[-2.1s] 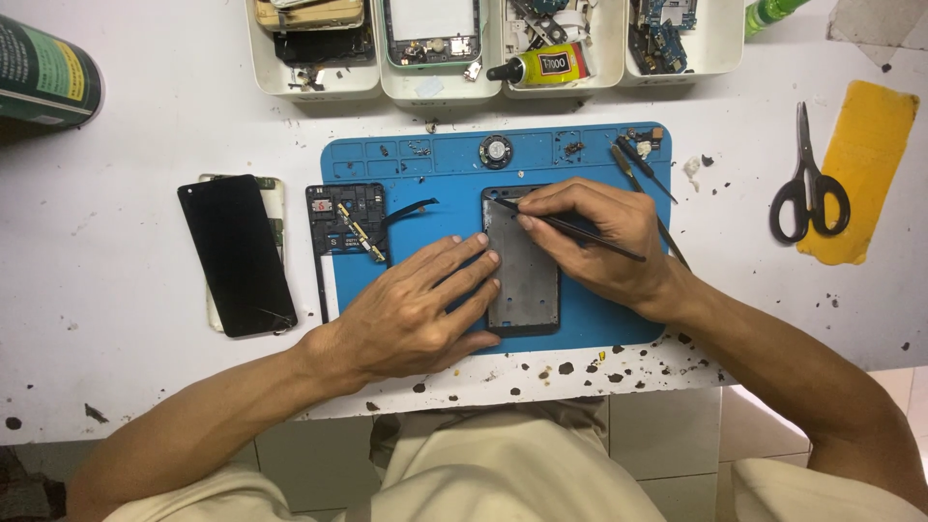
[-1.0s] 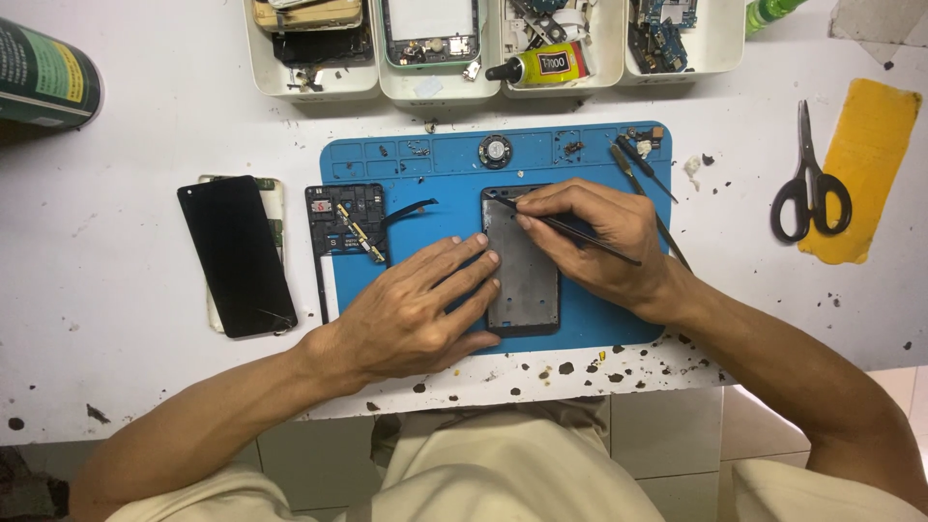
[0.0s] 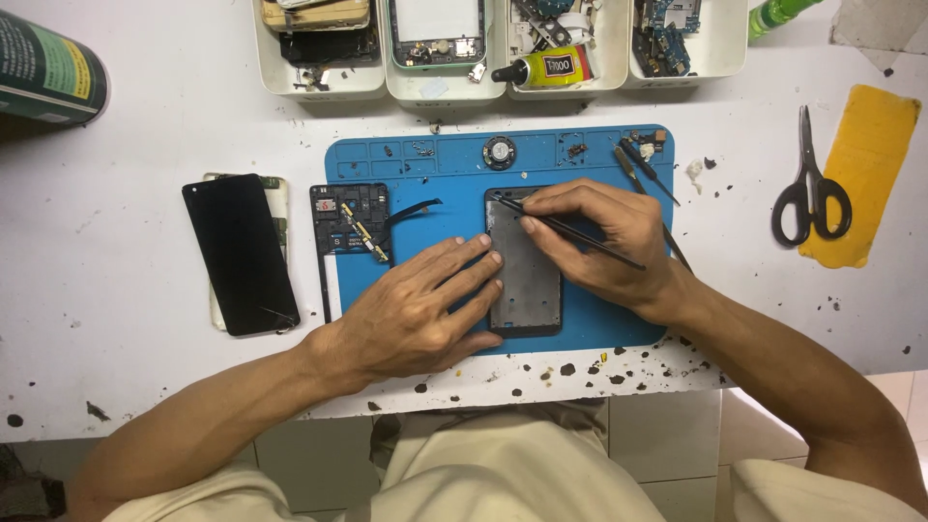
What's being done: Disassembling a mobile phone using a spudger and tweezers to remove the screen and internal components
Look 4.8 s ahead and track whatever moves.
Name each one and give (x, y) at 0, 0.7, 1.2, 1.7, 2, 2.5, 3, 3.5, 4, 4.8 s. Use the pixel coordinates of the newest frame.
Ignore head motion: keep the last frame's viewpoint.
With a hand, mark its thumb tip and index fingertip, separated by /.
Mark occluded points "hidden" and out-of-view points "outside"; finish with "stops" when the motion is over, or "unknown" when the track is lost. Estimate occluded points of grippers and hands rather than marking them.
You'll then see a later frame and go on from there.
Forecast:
black tweezers: (573, 233) (580, 222) (579, 226) (579, 222) (622, 216) (596, 307) (588, 228) (578, 230) (579, 227) (704, 171)
left hand: (503, 335)/(503, 288) (505, 336)/(506, 287) (504, 336)/(507, 287) (504, 337)/(504, 288) (499, 339)/(501, 286) (489, 316)/(497, 307) (493, 306)/(496, 279) (492, 309)/(497, 280) (491, 307)/(499, 279) (455, 274)/(485, 268)
right hand: (528, 218)/(528, 212) (532, 212)/(529, 203) (533, 211)/(530, 202) (530, 211)/(529, 203) (566, 215)/(567, 204) (542, 320)/(538, 308) (542, 219)/(540, 208) (535, 220)/(528, 208) (533, 216)/(528, 210) (646, 178)/(654, 151)

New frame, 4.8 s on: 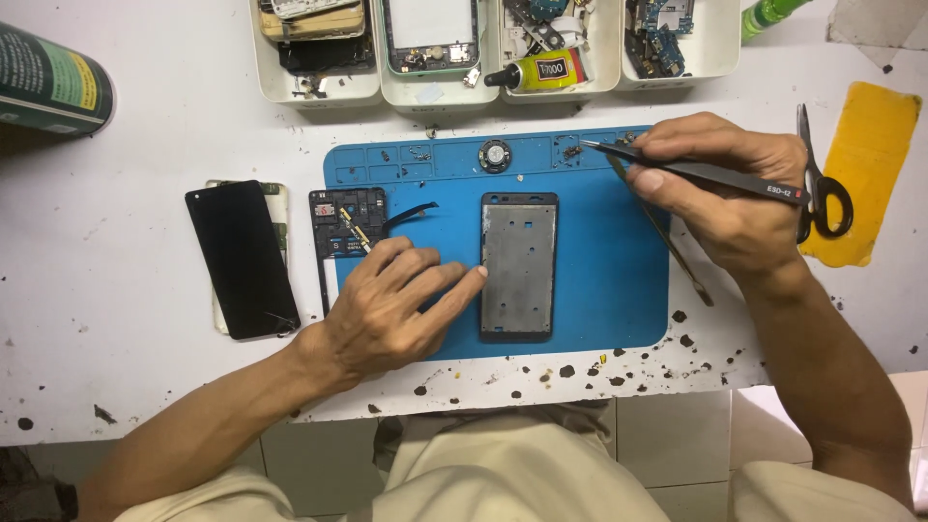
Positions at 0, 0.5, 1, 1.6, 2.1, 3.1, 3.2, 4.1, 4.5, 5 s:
black tweezers: (696, 171) (665, 179) (657, 212) (665, 168) (641, 178) (634, 157) (633, 149) (647, 141) (632, 201) (588, 232)
left hand: (450, 276)/(480, 270) (498, 345)/(500, 302) (494, 348)/(493, 305) (494, 357)/(502, 306) (496, 351)/(513, 297) (494, 349)/(512, 299) (494, 348)/(513, 298) (494, 350)/(513, 300) (514, 323)/(500, 282) (489, 294)/(482, 288)
right hand: (639, 179)/(646, 152) (604, 188)/(609, 164) (591, 211)/(590, 191) (604, 182)/(616, 161) (590, 203)/(602, 175) (582, 186)/(586, 169) (579, 183)/(588, 171) (594, 173)/(596, 164) (587, 230)/(596, 217) (559, 251)/(561, 242)

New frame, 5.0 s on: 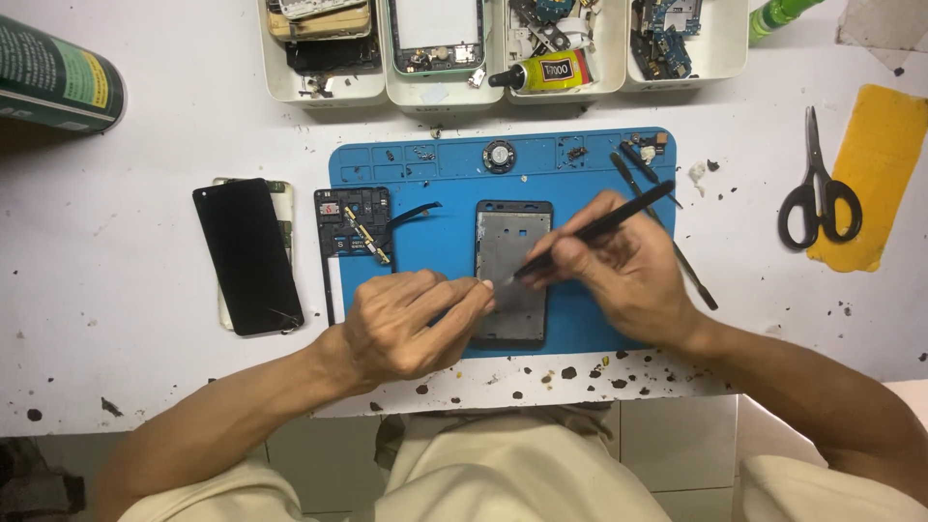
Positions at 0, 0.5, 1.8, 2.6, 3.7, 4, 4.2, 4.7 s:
black tweezers: (590, 232) (652, 168) (645, 158) (648, 160) (658, 160) (601, 221) (591, 220) (567, 213)
left hand: (489, 293)/(482, 287) (454, 279)/(468, 264) (495, 335)/(492, 287) (495, 333)/(492, 285) (495, 333)/(490, 291) (492, 334)/(490, 308) (490, 344)/(487, 310) (487, 344)/(485, 306)
right hand: (561, 251)/(562, 242) (600, 197)/(610, 168) (594, 183)/(608, 163) (596, 177)/(616, 155) (599, 178)/(610, 158) (545, 231)/(544, 217) (539, 226)/(536, 211) (518, 209)/(520, 201)

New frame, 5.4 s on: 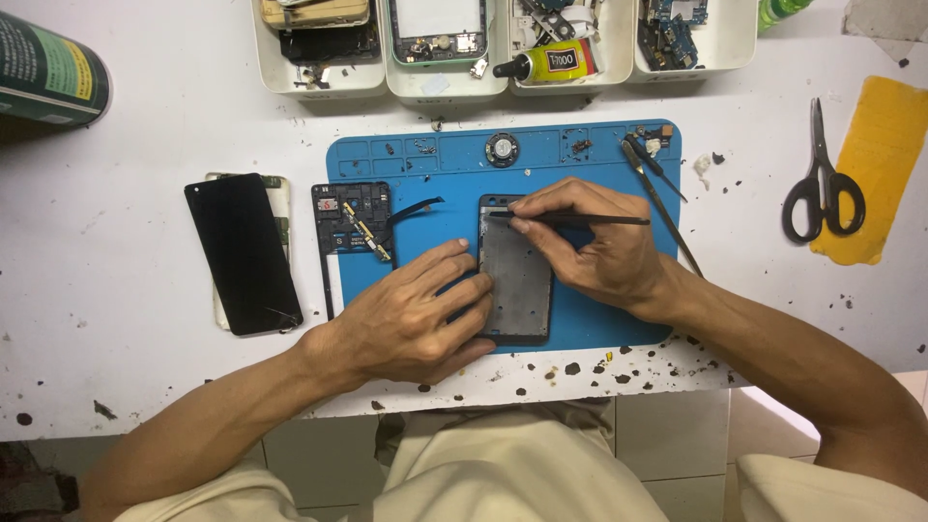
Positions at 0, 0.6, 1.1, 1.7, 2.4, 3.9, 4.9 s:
black tweezers: (570, 218) (572, 211) (570, 216) (570, 219) (568, 223) (574, 258) (574, 256)
left hand: (493, 343)/(491, 304) (493, 342)/(493, 304) (494, 341)/(494, 304) (494, 342)/(494, 303) (493, 342)/(493, 304) (513, 346)/(502, 320) (513, 346)/(501, 318)
right hand: (518, 216)/(520, 211) (522, 211)/(524, 206) (521, 216)/(521, 211) (518, 224)/(520, 219) (516, 227)/(519, 225) (521, 257)/(528, 246) (521, 259)/(530, 249)

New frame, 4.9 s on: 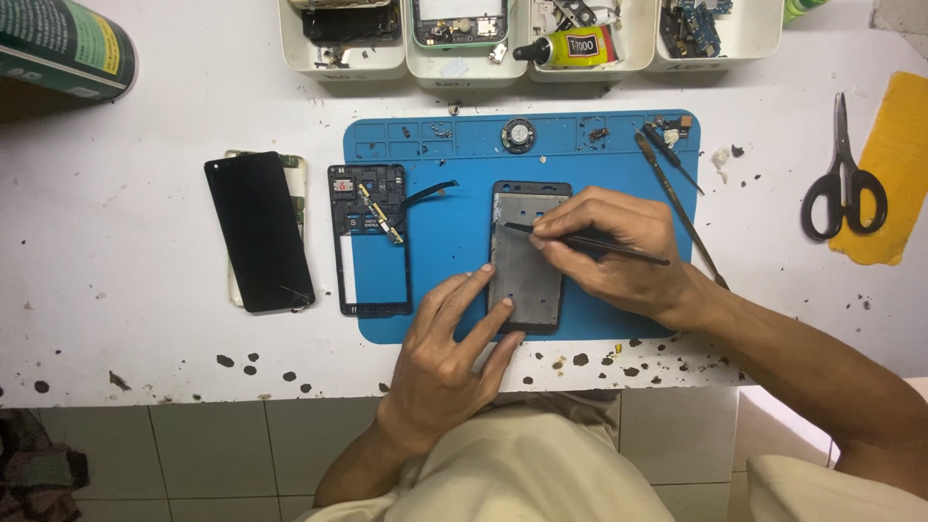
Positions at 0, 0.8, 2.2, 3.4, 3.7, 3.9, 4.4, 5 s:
black tweezers: (586, 242) (586, 238) (583, 240) (639, 206) (649, 257) (619, 287) (593, 310) (647, 232)
left hand: (521, 331)/(509, 303) (521, 331)/(509, 303) (521, 333)/(508, 302) (518, 335)/(509, 299) (524, 320)/(508, 277) (526, 323)/(516, 316) (510, 343)/(487, 331) (467, 276)/(394, 287)
right hand: (531, 244)/(541, 234) (532, 238)/(539, 230) (532, 242)/(539, 232) (584, 214)/(590, 195) (586, 281)/(589, 268) (561, 316)/(560, 299) (596, 327)/(554, 309) (619, 251)/(606, 219)

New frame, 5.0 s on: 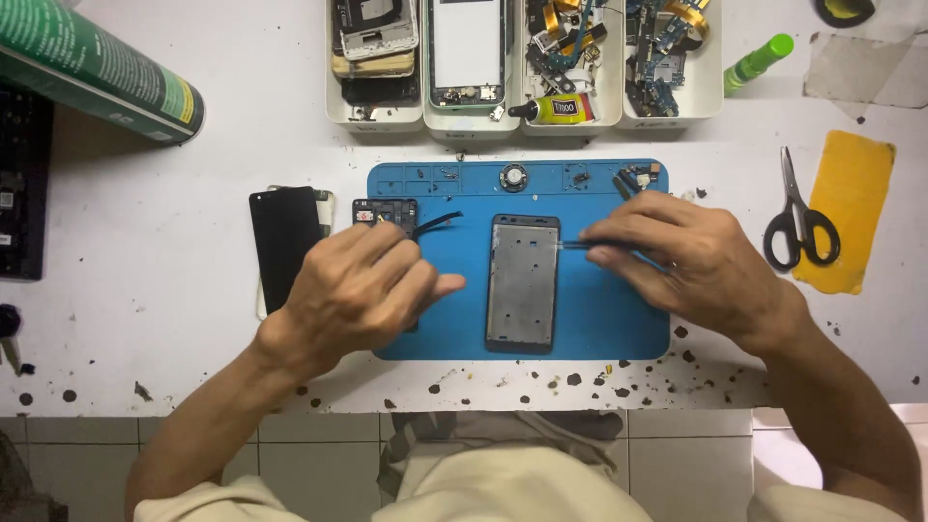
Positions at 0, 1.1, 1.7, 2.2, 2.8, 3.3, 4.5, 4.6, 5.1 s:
black tweezers: (621, 246) (555, 223) (556, 224) (555, 225) (557, 228) (557, 226) (586, 233) (588, 236) (605, 245)
left hand: (467, 279)/(405, 288) (493, 340)/(487, 297) (494, 340)/(488, 296) (494, 338)/(488, 295) (494, 341)/(488, 297) (493, 340)/(488, 295) (499, 327)/(491, 290) (475, 283)/(493, 274) (500, 253)/(513, 213)
right hand: (598, 263)/(585, 236) (524, 230)/(518, 217) (526, 231)/(515, 218) (536, 233)/(506, 220) (538, 233)/(510, 224) (533, 231)/(509, 222) (543, 264)/(544, 196) (544, 264)/(547, 203) (552, 261)/(556, 214)

